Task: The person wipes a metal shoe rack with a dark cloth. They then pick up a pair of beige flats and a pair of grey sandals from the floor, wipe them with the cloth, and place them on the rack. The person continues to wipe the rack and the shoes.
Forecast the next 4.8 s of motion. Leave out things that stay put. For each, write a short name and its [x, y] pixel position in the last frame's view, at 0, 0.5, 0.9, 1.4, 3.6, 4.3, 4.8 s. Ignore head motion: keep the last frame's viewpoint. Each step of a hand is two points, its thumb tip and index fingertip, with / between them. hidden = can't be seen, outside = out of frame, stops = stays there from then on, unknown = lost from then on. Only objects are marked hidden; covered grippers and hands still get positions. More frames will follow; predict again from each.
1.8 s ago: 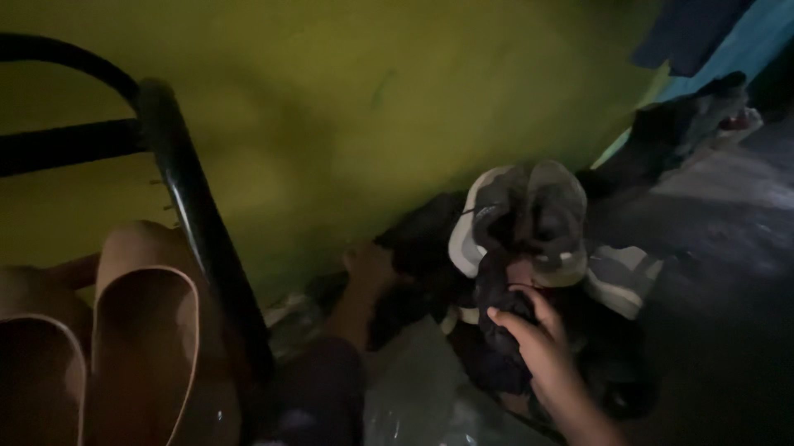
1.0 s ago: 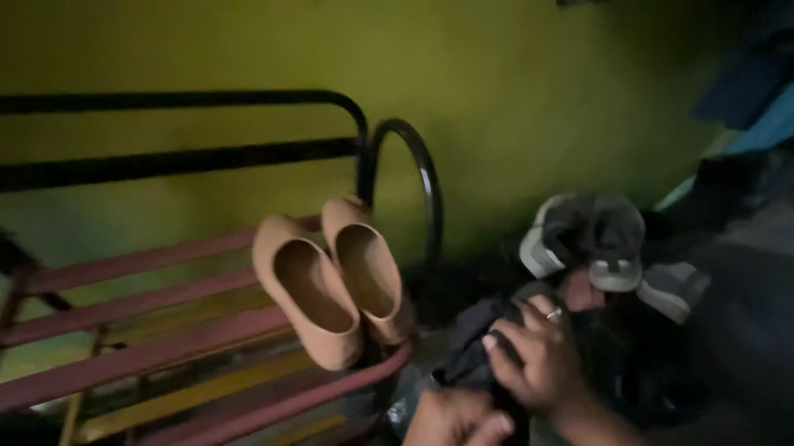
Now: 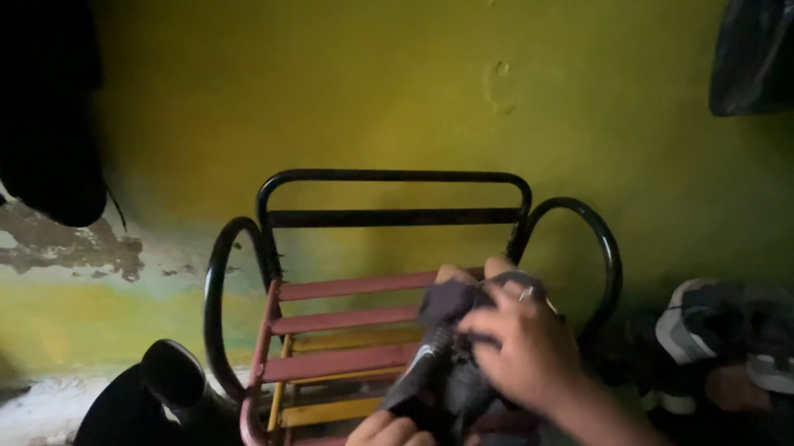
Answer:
dark cloth: [462, 304] [520, 243] [491, 269] [461, 306] [748, 424] [714, 419] [751, 433]
black lace-up sneaker: [444, 378] [445, 340] [434, 348] [405, 274] hidden [418, 392] [436, 368]
left hand: [439, 435]/outside [411, 434]/[401, 445] [433, 416]/outside [414, 326]/[397, 370] unknown
right hand: [480, 337]/[464, 321] [517, 288]/[504, 265] [498, 290]/[500, 281] [441, 370]/[446, 331] outside [707, 445]/[729, 437] outside/[743, 438]

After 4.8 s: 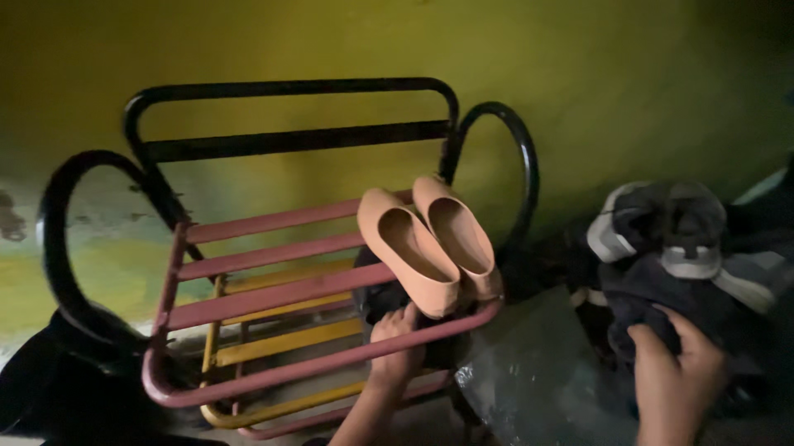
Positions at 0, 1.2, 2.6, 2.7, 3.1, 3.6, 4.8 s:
dark cloth: [664, 304] [632, 252] [624, 294] [628, 325] [627, 323] [373, 331] [463, 227]
grey strappy sandal: hidden [525, 279] [568, 303] [581, 310] [538, 303] [425, 282] [446, 318]
left hand: [419, 322]/[415, 316] [551, 316]/[540, 302] [545, 300]/[564, 308] [556, 292]/[604, 310] [495, 300]/[552, 291] [402, 294]/[414, 282] [400, 363]/[414, 315]
right hand: [637, 326]/[656, 309] [611, 254]/[627, 238] [611, 302]/[631, 292] [605, 333]/[620, 313] [591, 376]/[630, 335] [391, 379]/[371, 358] [441, 279]/[431, 242]

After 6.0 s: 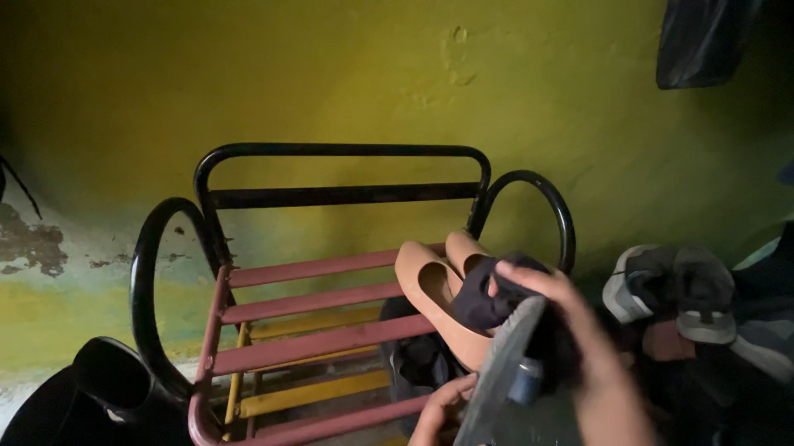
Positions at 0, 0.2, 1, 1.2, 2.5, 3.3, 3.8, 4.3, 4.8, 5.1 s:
dark cloth: [502, 304] [522, 342] [485, 378] [460, 406] [561, 386] [610, 382] [670, 369] [625, 413] [608, 419] [599, 426]
grey strappy sandal: [506, 372] [477, 367] [386, 345] [380, 334] [478, 307] [518, 297] stops
left hand: [481, 420]/[459, 368] [455, 409]/[432, 359] [363, 349]/[377, 323] [367, 349]/[359, 325] [454, 300]/[452, 279] [545, 371]/[511, 316] outside/[596, 400] [548, 390]/[532, 366] [533, 367]/[525, 362] [556, 347]/[549, 344]
right hand: [512, 270]/[499, 286] [521, 303]/[503, 301] [466, 387]/[471, 362] [443, 427]/[447, 399] [533, 357]/[532, 348] [589, 339]/[586, 334] [681, 329]/[690, 324] [644, 369]/[666, 392] [631, 380]/[643, 398] [619, 390]/[629, 410]

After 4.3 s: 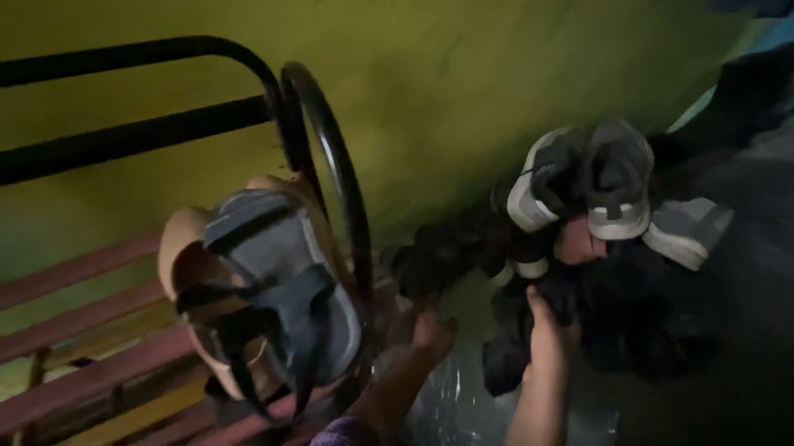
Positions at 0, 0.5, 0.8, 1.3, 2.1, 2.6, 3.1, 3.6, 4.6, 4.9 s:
dark cloth: [515, 341] [502, 347] [497, 352] [446, 374] outside outside outside outside outside outside
grey strappy sandal: hidden [405, 285] [395, 299] [399, 392] outside [128, 413] [162, 383] [160, 403] [159, 422] [92, 391]
left hand: [450, 319]/[433, 297] [439, 293]/[433, 288] [442, 279]/[435, 277] outside outside/[161, 408] outside/[177, 388] outside/[189, 380] [110, 442]/[206, 384] outside/[181, 405] outside/[123, 346]
right hand: [530, 290]/[562, 303] [522, 300]/[541, 311] [514, 310]/[530, 325] [505, 342]/[507, 337] outside outside outside outside outside outside

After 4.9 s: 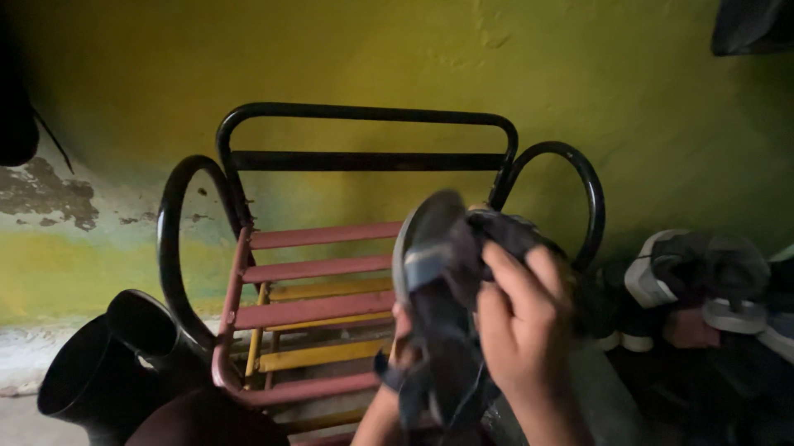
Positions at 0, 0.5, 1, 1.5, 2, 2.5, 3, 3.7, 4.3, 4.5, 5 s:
dark cloth: [486, 250] [486, 193] [471, 170] [455, 177] [513, 228] [460, 249] [450, 291] [458, 294] [426, 360] [479, 362] [447, 343]
grey strappy sandal: [437, 304] [427, 273] [435, 279] [437, 291] [422, 268] [418, 273] [425, 267] [398, 253] [363, 244] [354, 247] [378, 260]
left hand: [391, 304]/[448, 286] [381, 262]/[432, 282] [392, 268]/[438, 286] [409, 274]/[450, 287] [380, 262]/[427, 278] [370, 267]/[423, 277] [374, 261]/[420, 270] [354, 264]/[403, 262] [326, 261]/[360, 264] [318, 259]/[360, 258] [342, 276]/[382, 265]
right hand: [492, 278]/[484, 243] [489, 202]/[482, 180] [484, 196]/[469, 190] [456, 207]/[439, 196] [511, 241]/[503, 225] [453, 272]/[444, 245] [456, 301]/[452, 300] [429, 331]/[423, 311] [444, 373]/[430, 349] [493, 348]/[487, 315] [451, 351]/[468, 319]

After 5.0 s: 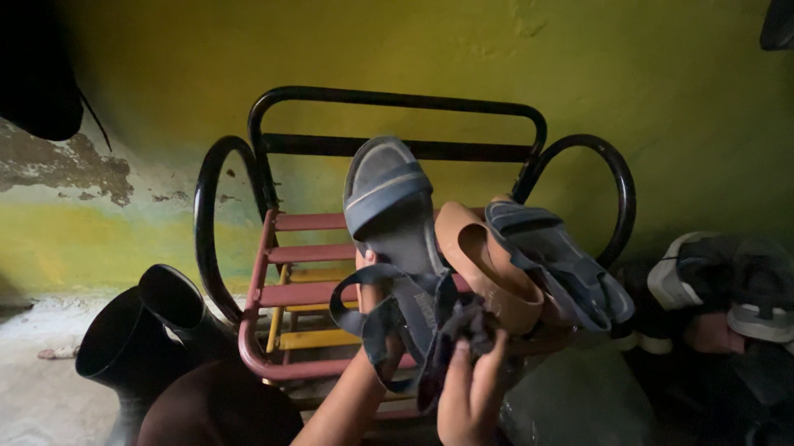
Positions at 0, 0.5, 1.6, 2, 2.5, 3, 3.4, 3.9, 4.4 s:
dark cloth: [462, 334] [422, 378] [456, 320] [446, 330] [457, 313] [448, 364] [438, 323] [462, 322] [596, 371]
grey strappy sandal: [397, 248] [370, 247] [402, 243] [412, 245] [397, 247] [369, 242] [379, 249] [392, 245] [427, 266]
left hand: [360, 260]/[401, 253] [339, 261]/[373, 246] [380, 257]/[383, 234] [391, 261]/[385, 231] [364, 253]/[370, 228] [341, 242]/[343, 220] [354, 254]/[355, 230] [365, 245]/[370, 227] [402, 246]/[418, 246]
right hand: [464, 343]/[484, 312] [453, 351]/[454, 337] [440, 349]/[422, 305] [424, 374]/[421, 351] [451, 333]/[466, 291] [448, 378]/[464, 355] [424, 355]/[424, 335] [445, 347]/[462, 342] [593, 368]/[603, 344]

